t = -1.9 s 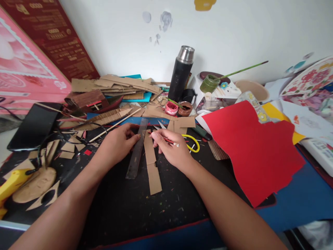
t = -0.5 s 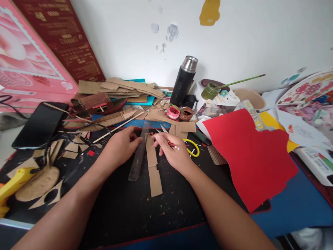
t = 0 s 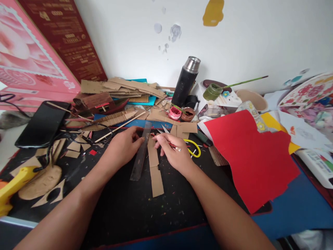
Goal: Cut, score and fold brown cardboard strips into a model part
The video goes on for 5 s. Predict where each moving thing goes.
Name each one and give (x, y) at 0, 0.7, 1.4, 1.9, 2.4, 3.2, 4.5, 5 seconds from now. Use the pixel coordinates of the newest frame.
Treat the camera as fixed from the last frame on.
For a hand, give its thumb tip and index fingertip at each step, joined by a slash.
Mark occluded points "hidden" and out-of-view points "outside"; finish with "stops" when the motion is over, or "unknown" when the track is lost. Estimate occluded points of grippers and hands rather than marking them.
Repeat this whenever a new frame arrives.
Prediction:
clear plastic ruler: (141, 151) (141, 150) (141, 150) (141, 150) (141, 147) (151, 152) (149, 149) (148, 147)
red pencil: (169, 143) (171, 147) (170, 149) (170, 148) (179, 143) (181, 143) (174, 146) (173, 146)
notched brown cardboard strip: (155, 166) (155, 166) (155, 166) (155, 166) (155, 166) (155, 166) (147, 165) (149, 163)
left hand: (142, 137)/(144, 131) (143, 138)/(144, 131) (143, 138)/(143, 131) (143, 138)/(143, 131) (145, 133)/(141, 123) (157, 149)/(158, 149) (147, 145)/(148, 138) (145, 150)/(149, 139)
right hand: (158, 135)/(154, 144) (157, 137)/(153, 147) (157, 139)/(153, 151) (157, 139)/(153, 152) (168, 130)/(159, 141) (171, 128)/(161, 140) (161, 134)/(155, 144) (160, 134)/(155, 145)

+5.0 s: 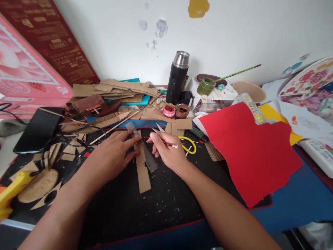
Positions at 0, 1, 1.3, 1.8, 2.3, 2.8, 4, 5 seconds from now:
right hand: (151, 133)/(148, 144) (149, 136)/(147, 148) (148, 137)/(147, 148) (149, 136)/(149, 150) (151, 133)/(150, 148) (149, 134)/(152, 150) (149, 135)/(147, 147) (149, 136)/(147, 148)

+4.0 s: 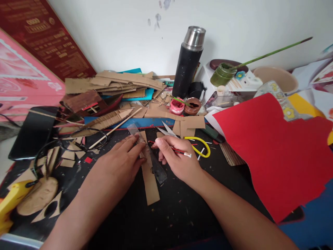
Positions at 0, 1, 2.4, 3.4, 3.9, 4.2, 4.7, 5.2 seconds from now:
clear plastic ruler: (148, 152) (148, 152) (144, 157) (132, 148) (141, 157) (136, 153) (133, 149) (131, 148)
red pencil: (174, 149) (173, 151) (171, 149) (173, 142) (168, 145) (173, 144) (172, 147) (172, 149)
notched brown cardboard strip: (149, 169) (149, 169) (138, 178) (142, 160) (143, 176) (142, 153) (140, 172) (141, 172)
left hand: (143, 155)/(146, 143) (145, 155)/(147, 142) (146, 160)/(148, 146) (145, 163)/(136, 149) (142, 163)/(140, 153) (156, 184)/(160, 164) (157, 181)/(155, 167) (162, 172)/(156, 162)

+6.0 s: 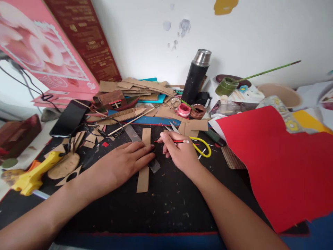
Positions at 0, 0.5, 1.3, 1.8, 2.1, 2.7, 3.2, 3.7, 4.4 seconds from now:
clear plastic ruler: (139, 145) (144, 146) (150, 148) (150, 148) (151, 149) (153, 153) (158, 153) stops
notched brown cardboard strip: (145, 161) (146, 162) (156, 163) stops
left hand: (139, 160)/(155, 156) (139, 162)/(158, 155) (146, 164)/(164, 157) (142, 165)/(165, 161) (143, 166)/(163, 161) (146, 165)/(163, 158) (144, 160)/(159, 153) (149, 154)/(156, 144) (149, 156)/(156, 142)

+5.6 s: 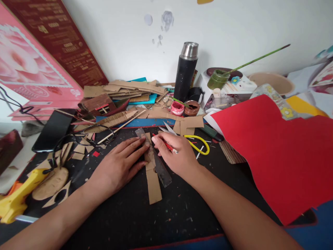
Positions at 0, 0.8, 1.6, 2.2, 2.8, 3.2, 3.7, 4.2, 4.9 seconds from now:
clear plastic ruler: (154, 157) (154, 158) (154, 157) (156, 165) (155, 164) (154, 164) (146, 155) (153, 159) (154, 159)
left hand: (146, 162)/(152, 144) (149, 167)/(151, 145) (151, 168)/(151, 145) (149, 167)/(152, 162) (144, 169)/(153, 160) (136, 170)/(156, 160) (138, 164)/(153, 155) (145, 162)/(156, 154) (145, 161)/(157, 153)

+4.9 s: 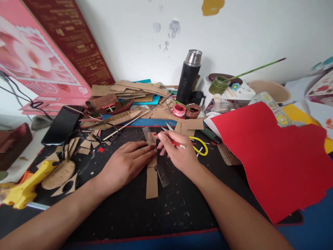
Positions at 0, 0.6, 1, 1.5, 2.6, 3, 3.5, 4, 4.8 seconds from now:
red pencil: (172, 142) (173, 142) (172, 142) (173, 142) (174, 140) (174, 140) (175, 140) (172, 143) (177, 137)
right hand: (159, 134)/(157, 142) (159, 133)/(158, 142) (159, 133)/(158, 142) (159, 133)/(158, 142) (161, 130)/(158, 138) (161, 130)/(158, 140) (162, 130)/(158, 138) (159, 134)/(157, 144) (166, 126)/(161, 134)

